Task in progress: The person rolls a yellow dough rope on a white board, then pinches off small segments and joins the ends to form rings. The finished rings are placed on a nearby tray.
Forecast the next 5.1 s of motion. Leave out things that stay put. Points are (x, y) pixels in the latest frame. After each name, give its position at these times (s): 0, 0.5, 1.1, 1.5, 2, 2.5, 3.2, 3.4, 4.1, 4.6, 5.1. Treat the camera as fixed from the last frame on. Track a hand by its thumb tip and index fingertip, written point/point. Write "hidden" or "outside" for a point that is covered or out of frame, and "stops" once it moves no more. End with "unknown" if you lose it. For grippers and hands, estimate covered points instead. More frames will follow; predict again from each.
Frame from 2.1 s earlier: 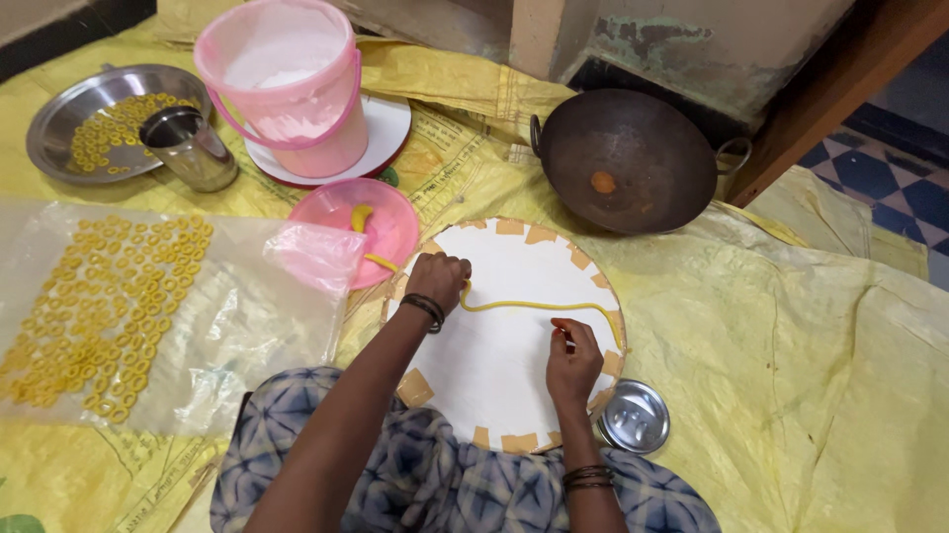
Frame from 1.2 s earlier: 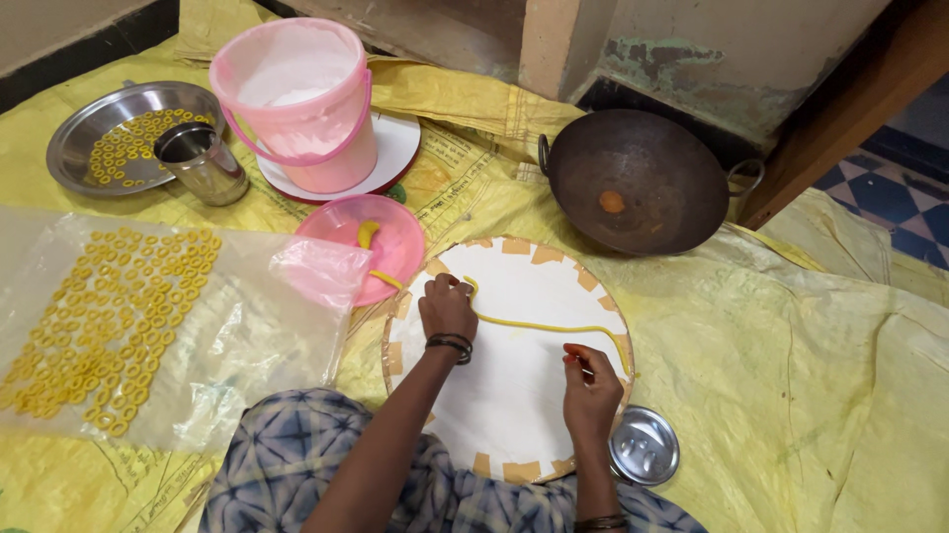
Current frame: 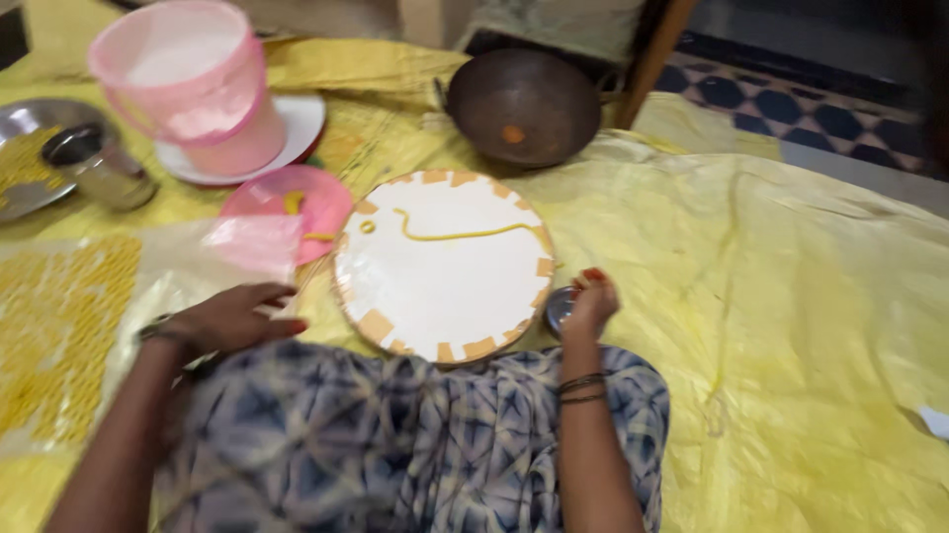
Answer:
left hand: (301, 327)/(289, 292) (380, 390)/(394, 368) (384, 446)/(372, 454) (358, 433)/(379, 399) (369, 237)/(368, 230) (409, 236)/(388, 212) (404, 225)/(389, 207) (409, 230)/(392, 211) (400, 227)/(388, 207) (419, 282)/(415, 261) (463, 311)/(467, 291)
right hand: (594, 276)/(593, 269) (572, 289)/(571, 283) (569, 267)/(574, 256) (571, 253)/(576, 243) (559, 271)/(562, 266) (550, 258)/(553, 252) (540, 267)/(552, 245) (532, 267)/(547, 242) (531, 263)/(544, 242) (534, 251)/(539, 246) (532, 255)/(536, 249)

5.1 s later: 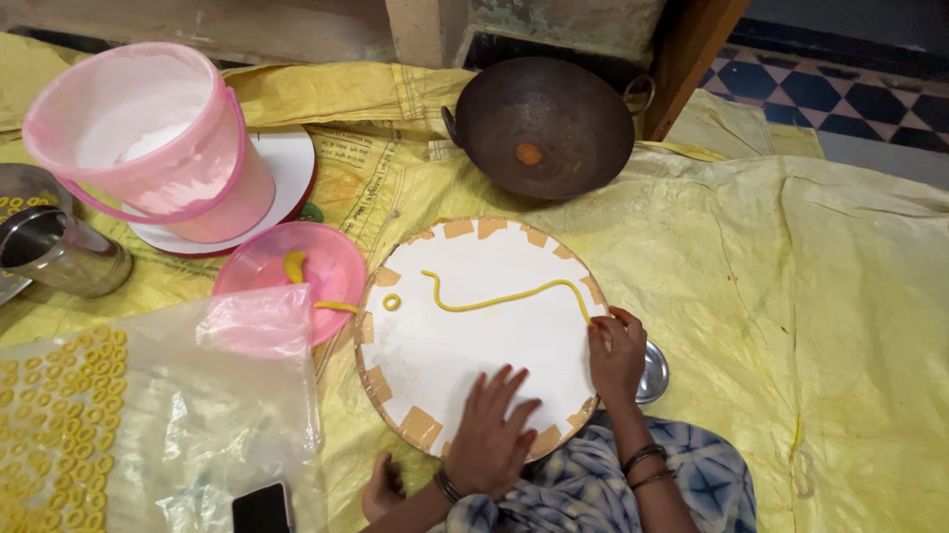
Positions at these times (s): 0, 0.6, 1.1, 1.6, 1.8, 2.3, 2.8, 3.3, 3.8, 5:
long yellow dough rope: (510, 298) (503, 302) (506, 307) (503, 302) (507, 309) (508, 309) (493, 308) (499, 306) stops
left hand: (533, 428)/(535, 400) (528, 532)/(536, 509) (415, 517)/(417, 500) outside/(356, 515) (324, 519)/(335, 491) (178, 430)/(192, 410) (340, 314)/(339, 301) (362, 322)/(363, 311) (371, 319)/(372, 311) (361, 319)/(358, 309)
right hand: (592, 328)/(595, 321) (576, 342)/(580, 334) (560, 343)/(566, 337) (551, 360)/(556, 356) (503, 379)/(505, 376) (547, 379)/(552, 380) (479, 388)/(486, 384) (471, 383)/(481, 375) (500, 390)/(506, 381) (553, 409)/(553, 391)

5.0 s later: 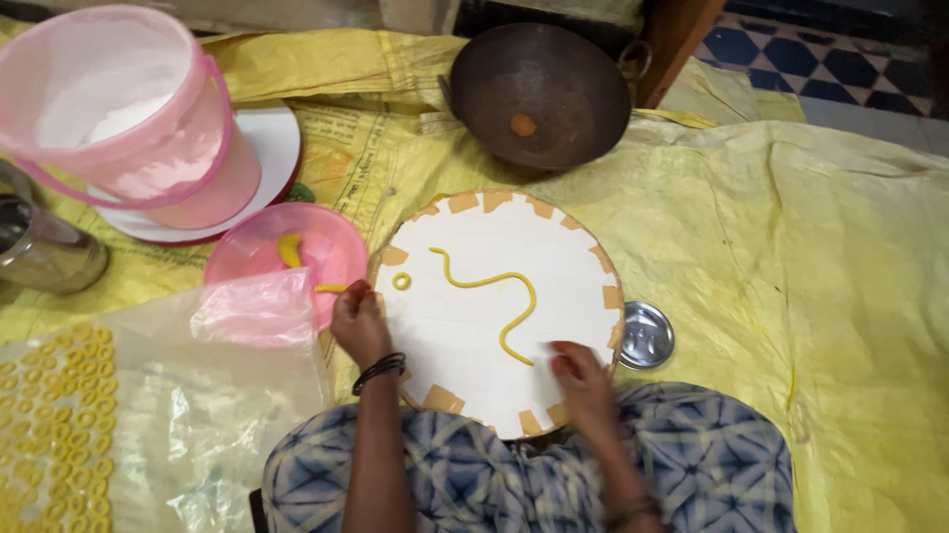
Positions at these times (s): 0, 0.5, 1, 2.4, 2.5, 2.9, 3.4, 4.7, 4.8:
left hand: (368, 294)/(365, 284) (367, 295)/(363, 287) (363, 300)/(360, 287) (389, 293)/(388, 283) (385, 298)/(384, 288) (372, 306)/(367, 299) (377, 300)/(370, 296) (386, 301)/(378, 294) (386, 301)/(378, 294)

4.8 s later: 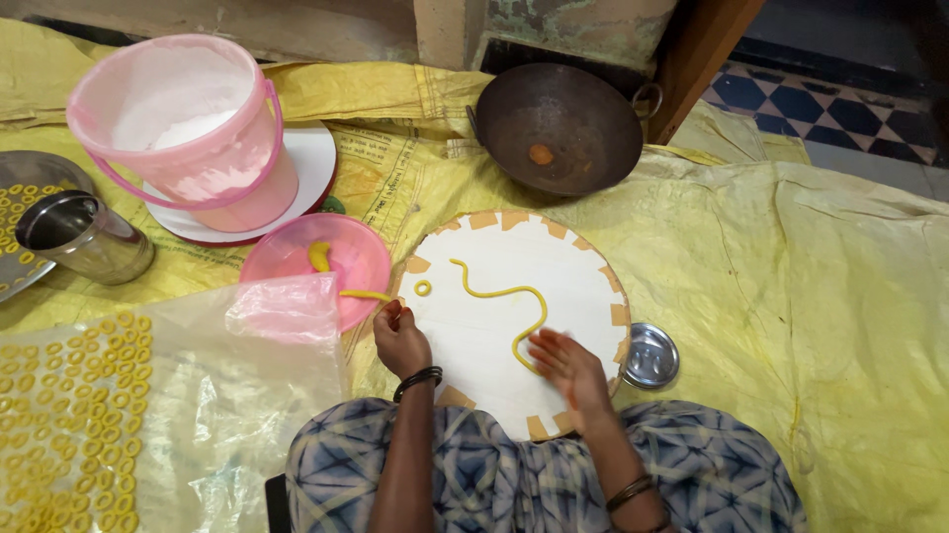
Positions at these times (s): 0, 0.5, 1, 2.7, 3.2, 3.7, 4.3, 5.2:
long yellow dough rope: (528, 289) (524, 290) (526, 291) hidden hidden hidden (514, 300) (501, 298)
left hand: (404, 310)/(397, 304) (403, 310)/(396, 304) (403, 311)/(396, 305) (406, 310)/(401, 304) (405, 309)/(400, 302) (434, 306)/(432, 298) (418, 304)/(416, 292) (413, 303)/(407, 293)
right hand: (568, 335)/(540, 331) (525, 371)/(529, 362) (582, 352)/(585, 346) outside unknown

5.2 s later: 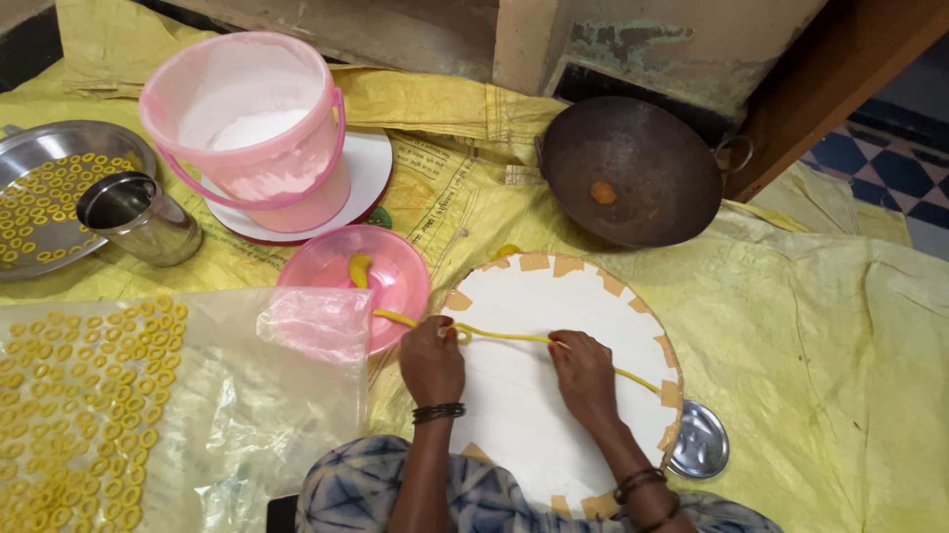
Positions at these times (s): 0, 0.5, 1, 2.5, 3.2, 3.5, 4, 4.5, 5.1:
long yellow dough rope: (546, 341) (596, 362) (579, 369) (600, 378) (646, 407) (672, 393) (657, 388) (660, 386) (785, 385)
small yellow dough ring: hidden hidden hidden hidden (655, 370) (677, 403) (572, 414) (398, 487) (402, 452)
left hand: (454, 332)/(450, 322) (594, 337)/(599, 325) (601, 336)/(607, 331) (605, 312)/(609, 310) (660, 386)/(657, 381) (669, 413)/(660, 410) (552, 419)/(567, 412) (388, 513)/(408, 476) (381, 467)/(407, 431)
right hand: (550, 349)/(553, 340) (602, 358)/(597, 330) (587, 362)/(576, 350) (609, 344)/(596, 339) (657, 390)/(640, 392) (690, 399)/(671, 396) (682, 314)/(671, 315) (651, 322)/(640, 324) (935, 262)/(896, 266)

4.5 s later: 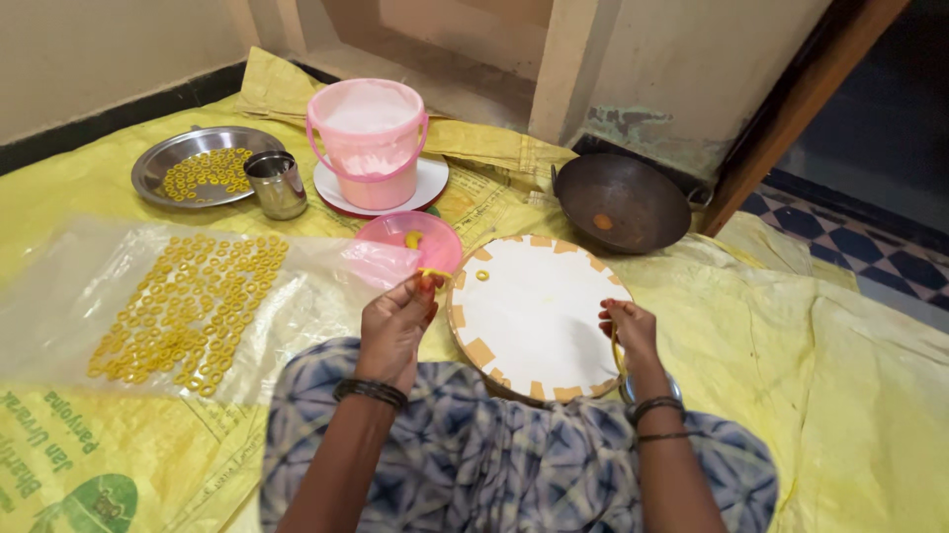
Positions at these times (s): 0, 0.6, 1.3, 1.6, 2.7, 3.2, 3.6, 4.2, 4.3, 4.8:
long yellow dough rope: (615, 352) (687, 325) (721, 328) (727, 332) (633, 294) (619, 349) (626, 350) (621, 351) (623, 352) (608, 360)
small yellow dough ring: (434, 275) (439, 260) (245, 294) (259, 321) (302, 304) hidden hidden hidden (480, 292) (501, 278)
left hand: (428, 282)/(439, 277) (430, 257)/(443, 256) (228, 296)/(243, 303) (237, 320)/(255, 324) (296, 306)/(302, 302) (442, 302)/(448, 306) (474, 284)/(476, 287) (472, 284)/(471, 282) (470, 285)/(471, 282) (573, 299)/(580, 280)
right hand: (611, 301)/(604, 305) (764, 237)/(744, 239) (820, 283)/(802, 275) (824, 284)/(807, 278) (695, 236)/(672, 233) (652, 298)/(635, 299) (680, 308)/(664, 307) (666, 303)/(651, 304) (664, 304)/(649, 304) (613, 314)/(610, 302)

